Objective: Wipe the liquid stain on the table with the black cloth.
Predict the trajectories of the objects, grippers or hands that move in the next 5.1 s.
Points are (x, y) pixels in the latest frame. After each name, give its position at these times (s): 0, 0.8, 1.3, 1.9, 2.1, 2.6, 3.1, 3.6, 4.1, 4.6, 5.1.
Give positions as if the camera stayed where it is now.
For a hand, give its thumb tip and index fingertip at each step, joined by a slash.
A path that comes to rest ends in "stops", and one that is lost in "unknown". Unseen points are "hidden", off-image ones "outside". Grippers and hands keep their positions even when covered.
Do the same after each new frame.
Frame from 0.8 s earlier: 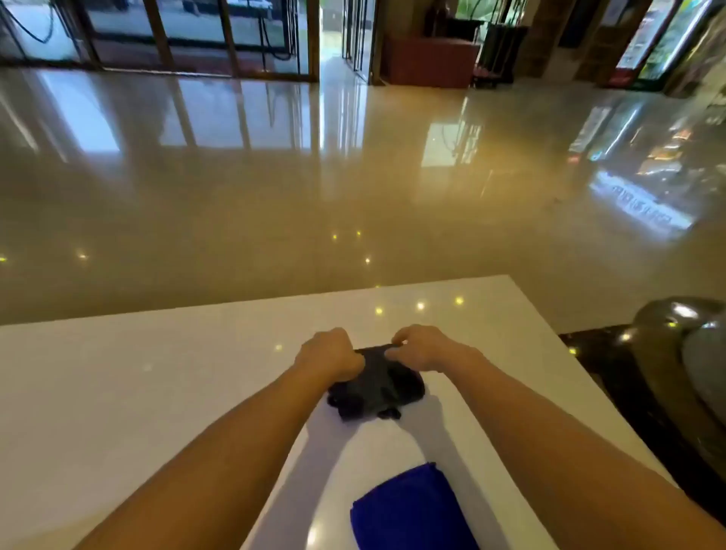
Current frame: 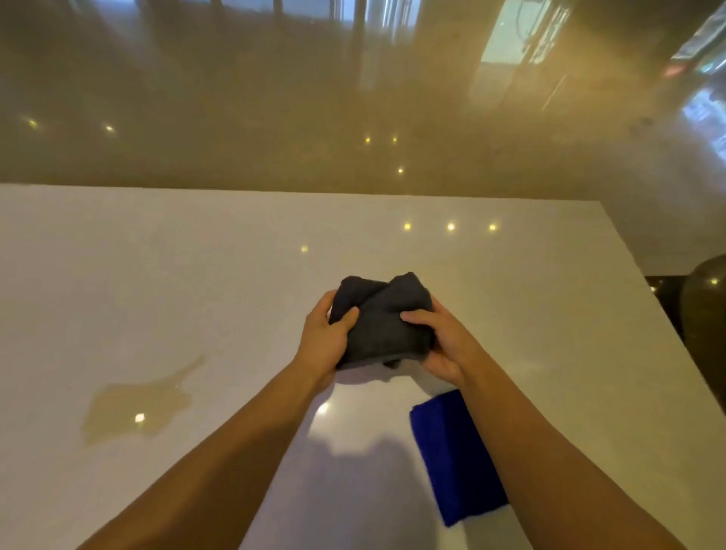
black cloth: (381, 321) (303, 408) (330, 470) (313, 438) (286, 390) (155, 406) (226, 406) (257, 405) (277, 381) (277, 482) (296, 423)
left hand: (357, 309)/(355, 293) (229, 501)/(186, 459) (233, 499)/(192, 460) (227, 503)/(190, 464) (214, 504)/(191, 463) (42, 499)/outside (41, 500)/outside (38, 499)/outside (42, 499)/outside (59, 499)/(31, 494) (266, 391)/(255, 396)
right hand: (395, 317)/(396, 293) (242, 452)/(250, 389) (275, 534)/(256, 474) (251, 458)/(256, 420) (255, 380)/(265, 366) (66, 475)/(72, 422) (183, 470)/(150, 433) (221, 464)/(187, 430) (237, 433)/(214, 396) (220, 540)/(216, 470) (330, 400)/(335, 402)

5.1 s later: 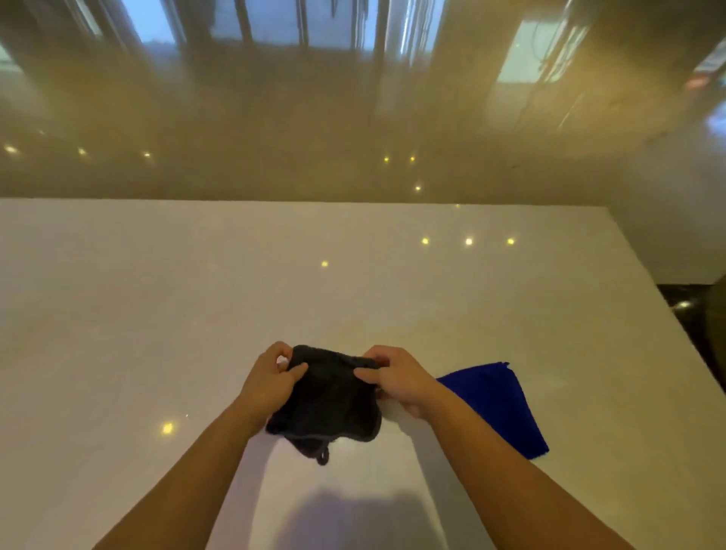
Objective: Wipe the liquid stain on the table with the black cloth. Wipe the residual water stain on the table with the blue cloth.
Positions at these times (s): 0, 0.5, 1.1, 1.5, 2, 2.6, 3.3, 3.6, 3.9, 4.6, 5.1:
black cloth: (327, 398) (439, 294) stops
blue cloth: (501, 406) (501, 406) (444, 440) (320, 439) (310, 277) (237, 327) (262, 463) (164, 307) (276, 416) (179, 302) (282, 542)
left hand: (304, 364)/(294, 369) (403, 292)/(390, 282) (411, 419)/(410, 411) (226, 426)/(190, 416) (214, 454)/(172, 436) (208, 460)/(177, 435) (181, 454)/(162, 437) (213, 450)/(162, 440) (208, 451)/(175, 437) (192, 446)/(141, 433) (188, 474)/(160, 455)
right hand: (357, 372)/(361, 374) (497, 286)/(506, 272) (451, 419)/(446, 406) (289, 430)/(304, 375) (267, 281)/(277, 257) (207, 356)/(192, 332) (242, 534)/(214, 533) (132, 332)/(119, 311) (233, 466)/(232, 408) (134, 330)/(137, 296) outside/(225, 508)

